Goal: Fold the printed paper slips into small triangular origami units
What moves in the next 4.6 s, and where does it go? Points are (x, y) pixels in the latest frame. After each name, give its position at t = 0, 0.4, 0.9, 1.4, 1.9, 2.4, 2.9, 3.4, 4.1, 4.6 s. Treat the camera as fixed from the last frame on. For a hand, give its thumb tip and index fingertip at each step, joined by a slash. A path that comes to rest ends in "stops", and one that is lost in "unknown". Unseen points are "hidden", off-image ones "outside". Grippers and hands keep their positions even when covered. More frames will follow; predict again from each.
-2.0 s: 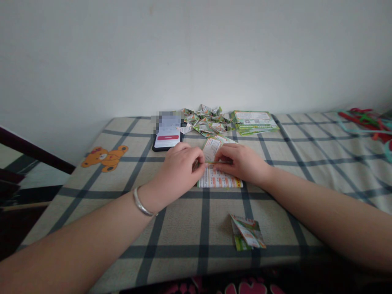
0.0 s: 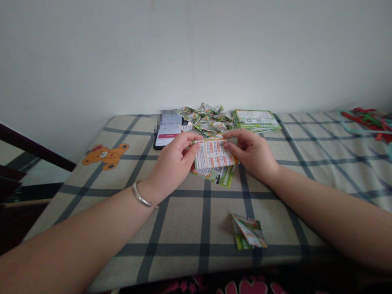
left hand: (200, 146)/(203, 141) (203, 149)/(204, 143) (201, 147)/(201, 142) (199, 148)/(201, 143) (199, 151)/(202, 150) (200, 154)/(201, 155) (199, 155)/(201, 154) (198, 159)/(204, 160) (198, 173)/(211, 167) (194, 176)/(208, 168)
right hand: (225, 145)/(222, 139) (225, 144)/(223, 140) (223, 146)/(223, 137) (222, 146)/(224, 141) (222, 152)/(223, 149) (222, 154)/(221, 151) (222, 153)/(222, 152) (222, 154)/(222, 152) (222, 153)/(222, 151) (220, 161)/(217, 163)

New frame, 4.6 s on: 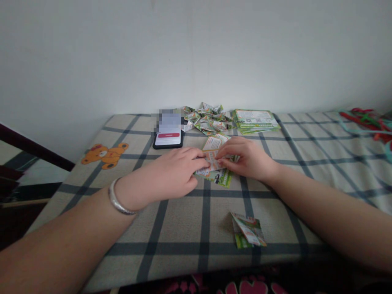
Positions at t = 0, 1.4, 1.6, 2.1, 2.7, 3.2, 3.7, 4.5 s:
left hand: (193, 175)/(208, 167) (191, 178)/(206, 174) (192, 178)/(204, 176) (190, 176)/(203, 177) (189, 173)/(198, 180) (190, 173)/(194, 181) (191, 174)/(194, 181) (204, 171)/(203, 172)
right hand: (220, 160)/(217, 162) (216, 175)/(209, 176) (219, 174)/(209, 177) (225, 175)/(218, 178) (234, 174)/(227, 178) (239, 173)/(231, 178) (245, 170)/(237, 177) (224, 169)/(217, 166)

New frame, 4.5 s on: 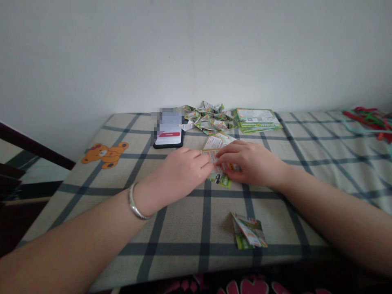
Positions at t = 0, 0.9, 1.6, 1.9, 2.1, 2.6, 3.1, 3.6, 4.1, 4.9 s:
left hand: (205, 171)/(204, 173) (211, 164)/(207, 168) (205, 160)/(202, 164) (200, 155)/(198, 159) (199, 154)/(198, 159) (199, 153)/(198, 157) (198, 155)/(199, 158) (205, 161)/(205, 164) (199, 157)/(200, 160) (193, 154)/(195, 157)
right hand: (226, 169)/(219, 166) (220, 168)/(217, 167) (226, 161)/(225, 162) (229, 158)/(228, 158) (231, 157)/(230, 156) (231, 156)/(229, 154) (230, 155)/(228, 151) (217, 164)/(216, 166) (224, 162)/(224, 165) (233, 161)/(233, 161)

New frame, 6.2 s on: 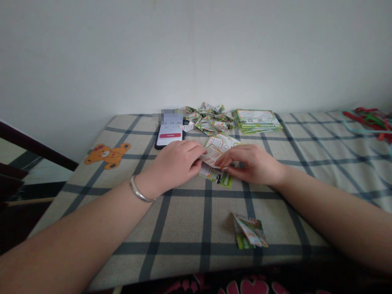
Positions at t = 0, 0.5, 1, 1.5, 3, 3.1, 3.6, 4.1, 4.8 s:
left hand: (199, 160)/(204, 155) (204, 158)/(200, 152) (204, 162)/(203, 161) (203, 161)/(205, 160) (206, 158)/(210, 154) (206, 158)/(210, 154) (208, 157)/(211, 153) (212, 158)/(212, 156) (205, 150)/(206, 151)
right hand: (225, 168)/(222, 170) (226, 169)/(225, 170) (225, 176)/(220, 173) (226, 171)/(222, 172) (218, 158)/(222, 156) (218, 157)/(223, 156) (219, 156)/(227, 155) (216, 158)/(227, 156) (217, 152)/(228, 145)

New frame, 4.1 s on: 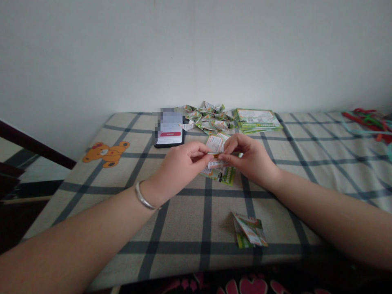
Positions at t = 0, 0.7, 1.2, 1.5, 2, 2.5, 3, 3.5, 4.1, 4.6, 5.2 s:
printed paper slip with orange and yellow markings: (215, 160) (215, 153) (216, 154) (217, 155) (217, 157) (215, 157) (214, 160) (219, 150) (228, 142) (215, 157) (213, 160)
left hand: (213, 158)/(213, 156) (207, 150)/(207, 151) (207, 149)/(209, 145) (208, 150)/(209, 148) (206, 149)/(208, 147) (205, 150)/(208, 148) (206, 154)/(212, 149) (207, 151)/(207, 150) (203, 150)/(203, 154) (208, 151)/(210, 152) (208, 151)/(208, 153)
right hand: (218, 158)/(229, 156) (218, 152)/(230, 144) (219, 150)/(223, 142) (220, 151)/(221, 147) (219, 149)/(225, 150) (217, 153)/(226, 150) (218, 156)/(218, 157) (225, 147)/(227, 149) (233, 141)/(235, 144) (222, 153)/(223, 156) (218, 156)/(217, 155)

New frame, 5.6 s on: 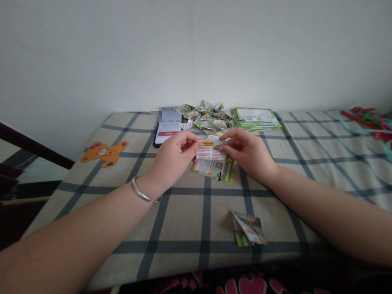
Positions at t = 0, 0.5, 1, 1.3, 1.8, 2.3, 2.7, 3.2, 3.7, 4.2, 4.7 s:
printed paper slip with orange and yellow markings: (210, 150) (211, 155) (211, 159) (211, 160) (211, 161) (211, 161) (211, 160) (207, 163) stops
left hand: (202, 144)/(200, 145) (202, 149)/(203, 148) (201, 154)/(201, 154) (202, 155)/(201, 155) (201, 156)/(203, 157) (191, 165)/(207, 165) (188, 170)/(204, 168) (184, 172)/(195, 175) (191, 174)/(200, 174) stops
right hand: (218, 149)/(219, 141) (217, 152)/(221, 147) (218, 154)/(218, 152) (216, 155)/(217, 152) (216, 155)/(218, 151) (217, 155)/(219, 152) (219, 150)/(218, 151) (213, 170)/(204, 170) (212, 172)/(204, 170) (210, 173)/(208, 172) (226, 169)/(216, 174)

